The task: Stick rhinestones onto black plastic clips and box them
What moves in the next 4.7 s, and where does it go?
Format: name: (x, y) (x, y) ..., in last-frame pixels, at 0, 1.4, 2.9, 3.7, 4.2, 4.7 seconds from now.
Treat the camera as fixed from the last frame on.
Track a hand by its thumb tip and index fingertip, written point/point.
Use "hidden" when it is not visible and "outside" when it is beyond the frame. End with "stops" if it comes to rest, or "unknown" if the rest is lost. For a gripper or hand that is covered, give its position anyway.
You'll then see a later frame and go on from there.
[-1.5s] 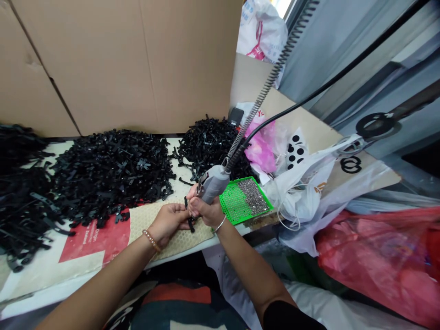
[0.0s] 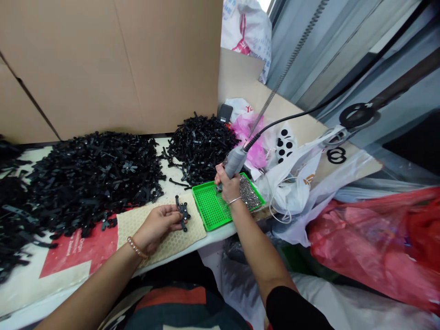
grey corded electric hand tool: (232, 165) (190, 177) (119, 193) hidden (139, 247) (126, 201)
assembled black plastic clip: (182, 213) (182, 214) (183, 213) (32, 250) hidden (3, 288)
left hand: (185, 216)/(186, 212) (187, 216)/(186, 212) (188, 216)/(182, 215) (32, 230)/(45, 207) unknown
right hand: (217, 166)/(217, 168) (190, 173)/(187, 175) (172, 189)/(177, 189) (207, 203)/(211, 200) (194, 197)/(198, 195) (150, 262)/(174, 216)

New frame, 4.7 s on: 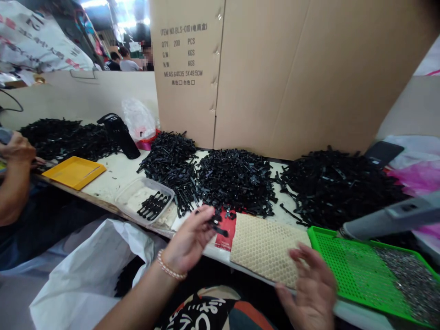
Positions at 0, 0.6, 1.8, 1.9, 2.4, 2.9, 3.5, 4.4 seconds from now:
assembled black plastic clip: (214, 223) (249, 250) (143, 206) stops
left hand: (214, 210)/(209, 209) (243, 260)/(249, 238) (146, 202)/(142, 202) (146, 202)/(142, 202) (147, 202)/(142, 203) (146, 201)/(142, 202) (145, 201)/(143, 199) (142, 200)/(141, 200)
right hand: (279, 272)/(310, 247) (253, 252)/(250, 232) (247, 260)/(238, 248) (247, 260)/(238, 248) (246, 259)/(238, 248) (247, 256)/(239, 247) (249, 255)/(241, 248) (251, 255)/(242, 249)

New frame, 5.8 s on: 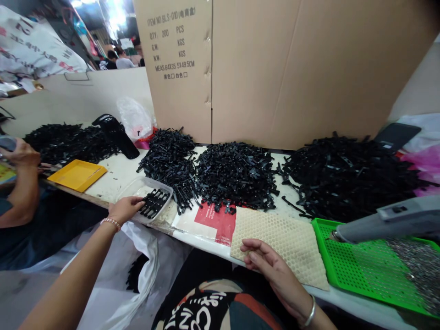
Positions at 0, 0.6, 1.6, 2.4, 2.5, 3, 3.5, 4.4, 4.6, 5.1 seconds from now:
black plastic clip arm: hidden hidden hidden hidden hidden (306, 194) (305, 193) (263, 272) (260, 268) (254, 262)
flat black plastic clip link: hidden hidden hidden hidden hidden hidden hidden (210, 183) (219, 190) hidden
left hand: (143, 202)/(142, 201) (144, 201)/(142, 199) (137, 197)/(133, 194) (220, 186)/(223, 180) (221, 185)/(223, 179) (225, 178)/(227, 178) unknown
right hand: (251, 251)/(243, 243) (252, 252)/(244, 243) (254, 251)/(245, 243) (302, 194)/(299, 191) (302, 194)/(299, 191) (309, 192)/(302, 192) (312, 193)/(299, 187) (255, 244)/(252, 233) (236, 274)/(225, 259) (232, 282)/(217, 266)

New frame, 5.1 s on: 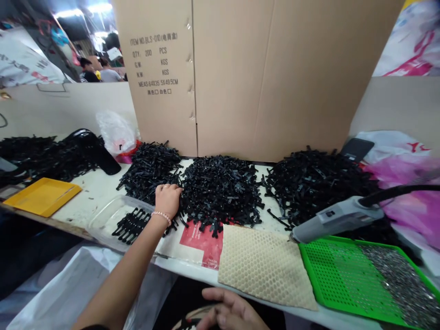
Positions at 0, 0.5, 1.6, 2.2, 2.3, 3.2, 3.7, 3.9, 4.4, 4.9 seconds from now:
black plastic clip arm: (241, 289) (235, 282) (251, 255) (247, 251) (247, 250) (228, 252) (229, 252) (236, 259) (244, 273) (251, 283)
flat black plastic clip link: hidden hidden (229, 243) (241, 249) (241, 248) (225, 238) (229, 239) (237, 242) (246, 261) (252, 263)
small black plastic clip piece: hidden hidden hidden hidden hidden (256, 217) (260, 210) (245, 240) (249, 252) (255, 253)
left hand: (177, 194)/(186, 195) (178, 189)/(182, 194) (230, 248)/(234, 244) (249, 260)/(244, 259) (249, 260)/(244, 259) (229, 241)/(228, 243) (229, 239)/(232, 244) (236, 243)/(240, 249) (251, 266)/(251, 276) (258, 275)/(258, 283)
right hand: (218, 319)/(203, 298) (229, 280)/(216, 281) (248, 266)/(255, 235) (252, 263)/(248, 253) (253, 264)/(247, 252) (262, 222)/(256, 216) (263, 217)/(253, 214) (256, 235)/(244, 226) (251, 256)/(246, 244) (257, 249)/(250, 238)

